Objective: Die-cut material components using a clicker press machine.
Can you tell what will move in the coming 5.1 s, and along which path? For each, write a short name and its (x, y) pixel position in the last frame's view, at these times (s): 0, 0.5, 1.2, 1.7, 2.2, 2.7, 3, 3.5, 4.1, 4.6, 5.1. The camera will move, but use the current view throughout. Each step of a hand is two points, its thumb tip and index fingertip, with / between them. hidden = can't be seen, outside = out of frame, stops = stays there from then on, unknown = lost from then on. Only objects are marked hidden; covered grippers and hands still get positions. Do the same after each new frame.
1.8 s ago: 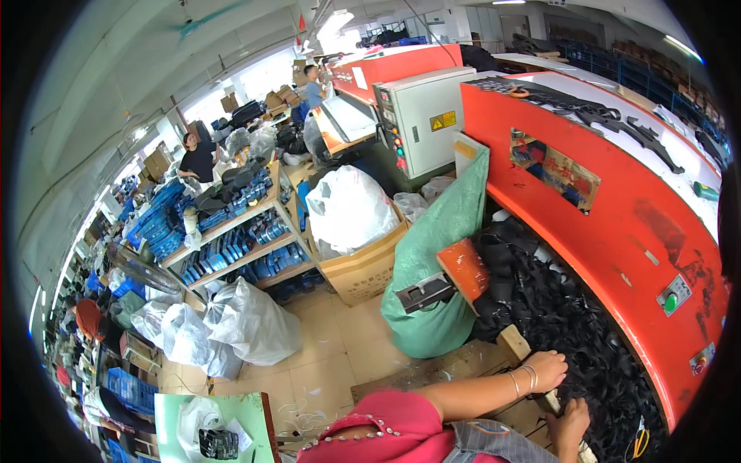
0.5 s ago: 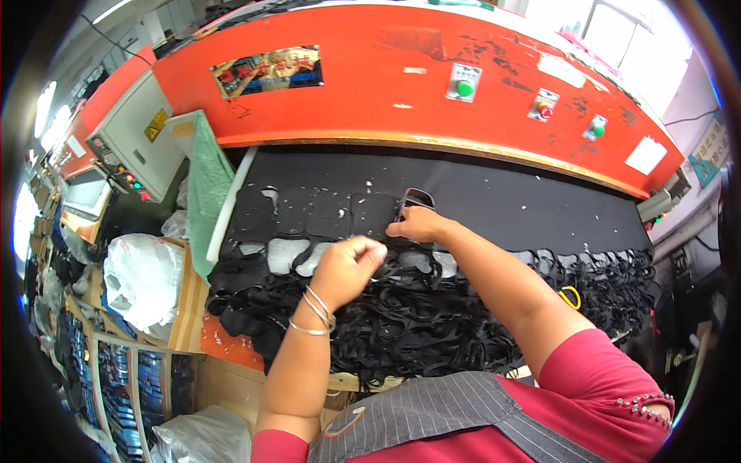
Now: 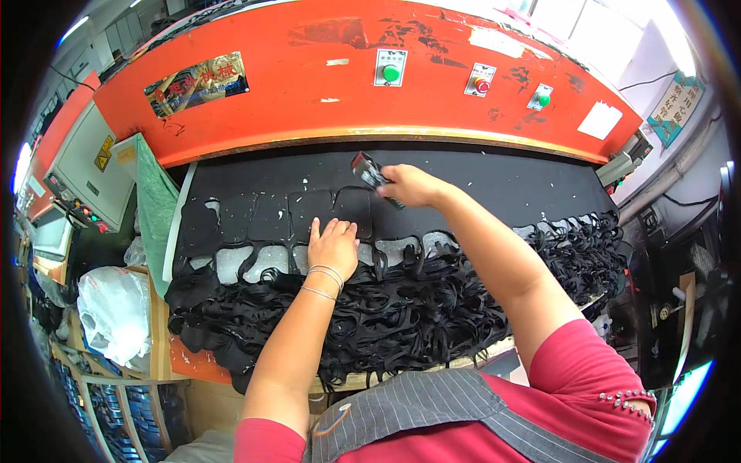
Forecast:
metal cutting die: (373, 176) (400, 201) (438, 203) (438, 203) (438, 203) (438, 203) (417, 205) (423, 202) (450, 189) (448, 190) (453, 199)
sliding press table covered with black fabric: (391, 278) (391, 278) (391, 278) (391, 278) (455, 250) (420, 273) stops
left hand: (359, 242)/(356, 225) (381, 240)/(377, 220) (404, 209)/(397, 192) (493, 249)/(478, 264) (493, 343)/(473, 350) (447, 276)/(439, 276) (414, 232)/(407, 229) (426, 227)/(395, 187) (416, 229)/(421, 218) (417, 227)/(421, 215) (473, 160)/(465, 167)
right hand: (384, 189)/(383, 188) (405, 239)/(413, 209) (552, 154)/(560, 137) (622, 186)/(638, 179) (480, 347)/(480, 338) (479, 279)/(470, 266) (413, 210)/(372, 210) (392, 201)/(385, 195) (455, 227)/(458, 193) (448, 225)/(452, 201) (627, 144)/(637, 146)

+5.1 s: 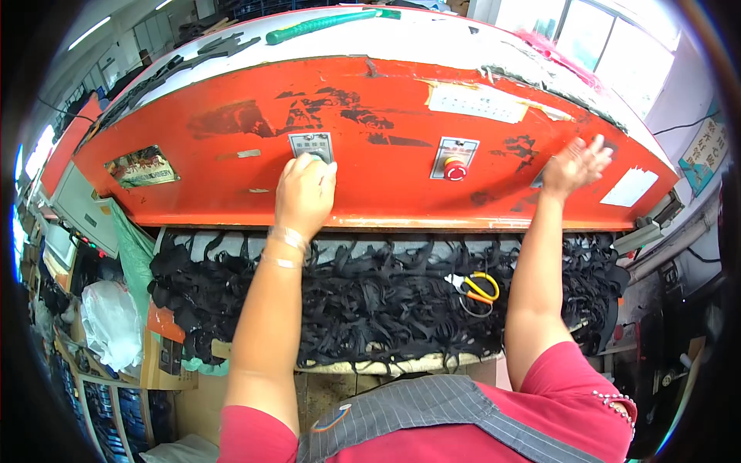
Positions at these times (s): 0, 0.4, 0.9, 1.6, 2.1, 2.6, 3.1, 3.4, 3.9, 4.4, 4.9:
metal cutting die: (367, 207) (367, 213) (367, 223) (365, 195) (396, 188) (398, 194) (403, 210) stops
sliding press table covered with black fabric: (382, 289) (384, 286) (377, 279) (384, 285) (384, 285) (384, 285) (384, 285) (384, 285) (375, 250) (395, 277) (387, 283)
left hand: (329, 167)/(324, 174) (379, 384)/(374, 362) (377, 382)/(367, 358) (358, 198)/(355, 197) (369, 216)/(364, 201) (372, 212)/(366, 194) (356, 194)/(351, 184) (335, 149)/(327, 155) (395, 380)/(389, 354) (375, 363)/(364, 347) (405, 220)/(399, 219)
right hand: (578, 138)/(601, 141) (393, 378)/(400, 352) (393, 374)/(394, 360) (348, 191)/(342, 188) (407, 188)/(416, 185) (395, 225)/(410, 198) (500, 151)/(513, 136) (574, 135)/(595, 135) (391, 357)/(398, 345) (400, 367)/(398, 348) (402, 204)/(369, 196)

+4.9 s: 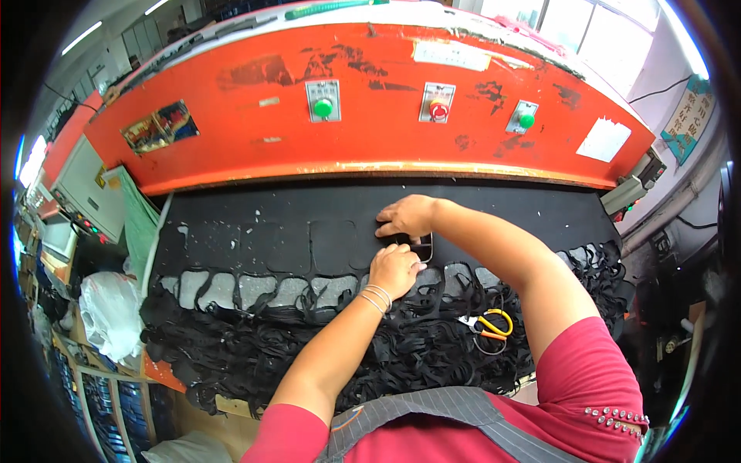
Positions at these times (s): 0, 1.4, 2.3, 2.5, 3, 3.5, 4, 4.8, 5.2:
metal cutting die: (416, 243) (453, 231) hidden hidden hidden hidden (476, 225) (481, 224) (484, 224)
sliding press table covered with black fabric: (388, 310) (388, 310) (388, 310) (388, 310) (395, 255) (404, 299) (390, 308) (399, 298) (399, 298)
left hand: (423, 267)/(415, 265) (433, 267)/(437, 252) (313, 221)/(311, 230) (367, 266)/(359, 271) (447, 330)/(437, 332) (453, 397)/(440, 401) (467, 414)/(454, 414) outside (371, 462)/(371, 458)
right hand: (416, 243)/(377, 235) (462, 264)/(467, 235) (606, 162)/(629, 152) (560, 193)/(573, 175) (469, 342)/(472, 328) (466, 287)/(465, 263) (472, 254)/(482, 231) (488, 270)/(480, 230) (477, 280)/(474, 237)

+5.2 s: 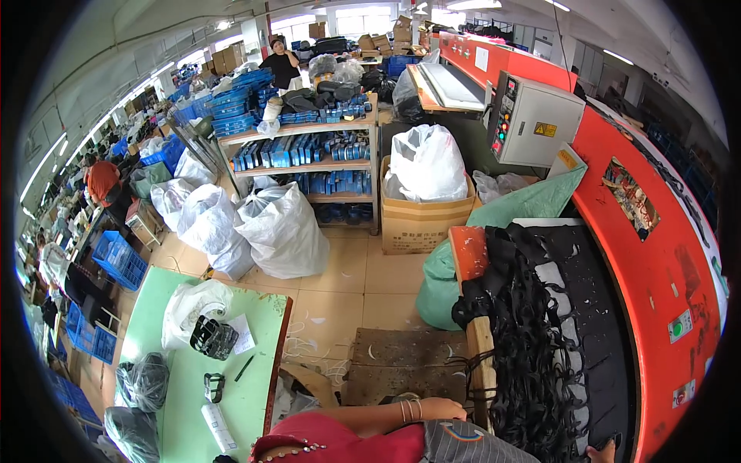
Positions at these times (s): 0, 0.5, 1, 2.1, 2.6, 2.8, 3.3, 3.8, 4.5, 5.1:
metal cutting die: (611, 443) (603, 453) (603, 458) (531, 442) stops
stack of black die-cut fabric pieces: hidden hidden hidden (604, 424) (605, 423) (607, 425) (572, 448) (627, 383) (627, 400) (622, 340)
left hand: (457, 424)/(458, 424) (438, 438)/(437, 434) (438, 443)/(436, 438) (467, 411)/(465, 406) (468, 410)/(466, 404) (472, 410)/(470, 404) (568, 438)/(594, 420) (628, 378)/(628, 383) (623, 404)/(626, 408) (626, 348)/(623, 348)
right hand: (585, 452)/(607, 440) (589, 457)/(607, 445) (600, 458)/(602, 455) (597, 425)/(612, 416) (595, 427)/(612, 416) (598, 425)/(613, 417) (570, 452)/(578, 448) (631, 400)/(618, 407) (640, 409)/(629, 399) (627, 391)/(622, 400)

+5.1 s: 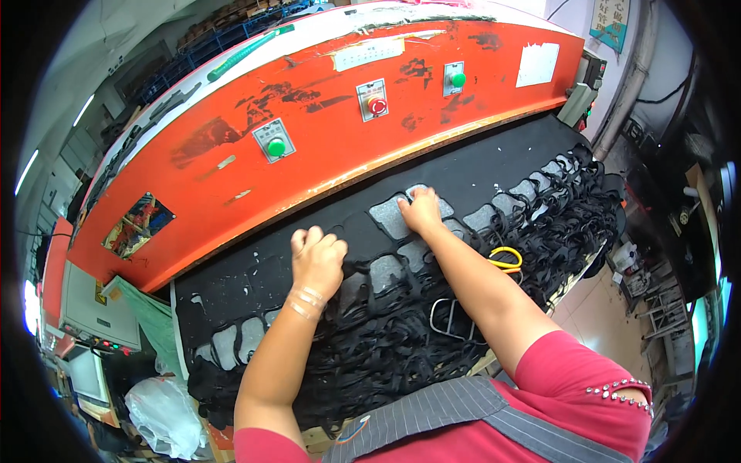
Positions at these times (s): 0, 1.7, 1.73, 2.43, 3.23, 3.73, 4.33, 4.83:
stack of black die-cut fabric pieces: (328, 264) (289, 317) (290, 317) (292, 263) (249, 298) (295, 295) (217, 326) (241, 301)
left hand: (339, 252)/(341, 256) (272, 321)/(278, 303) (274, 324)/(282, 312) (302, 275)/(307, 277) (242, 293)/(246, 278) (287, 310)/(281, 289) (207, 325)/(215, 319) (242, 303)/(245, 304)
right hand: (398, 194)/(410, 194) (331, 231)/(345, 236) (331, 232)/(344, 240) (338, 225)/(341, 232) (283, 265)/(292, 259) (300, 241)/(299, 254) (260, 255)/(270, 265) (269, 255)/(269, 262)

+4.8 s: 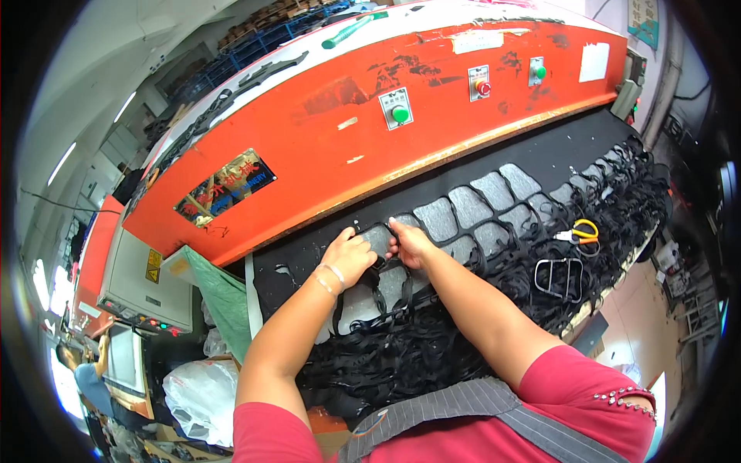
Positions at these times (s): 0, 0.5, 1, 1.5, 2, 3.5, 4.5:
stack of black die-cut fabric pieces: (364, 262) (294, 334) (330, 270) (314, 333) (263, 312) (227, 393) (305, 443)
left hand: (365, 264)/(367, 265) (294, 341)/(291, 316) (320, 281)/(321, 263) (321, 351)/(308, 308) (255, 306)/(261, 305) (237, 397)/(210, 384) (323, 446)/(302, 436)
right hand: (389, 219)/(386, 227) (331, 241)/(351, 215) (344, 257)/(344, 252) (341, 250)/(353, 250) (301, 250)/(321, 259) (276, 308)/(288, 285) (280, 427)/(258, 421)

